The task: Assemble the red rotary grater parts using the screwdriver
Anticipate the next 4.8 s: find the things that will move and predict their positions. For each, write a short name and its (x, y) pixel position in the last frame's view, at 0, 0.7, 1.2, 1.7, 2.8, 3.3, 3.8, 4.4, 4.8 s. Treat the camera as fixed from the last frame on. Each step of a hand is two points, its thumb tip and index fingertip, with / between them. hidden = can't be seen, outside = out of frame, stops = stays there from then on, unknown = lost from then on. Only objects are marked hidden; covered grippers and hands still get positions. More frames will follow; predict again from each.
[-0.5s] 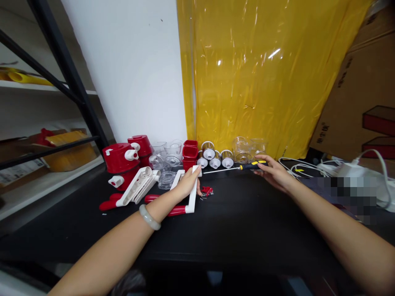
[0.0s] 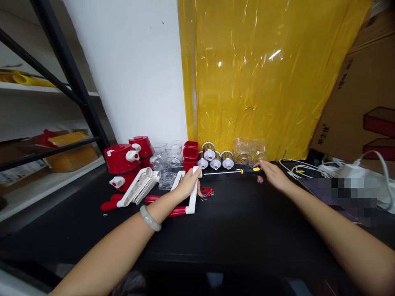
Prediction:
right hand: (258, 161)/(254, 168) (257, 165)/(256, 160) (256, 163)/(254, 169) (256, 167)/(255, 162) (258, 165)/(256, 161) (259, 161)/(256, 165) (257, 163)/(256, 161) (261, 167)/(261, 159) (259, 160)/(256, 167)

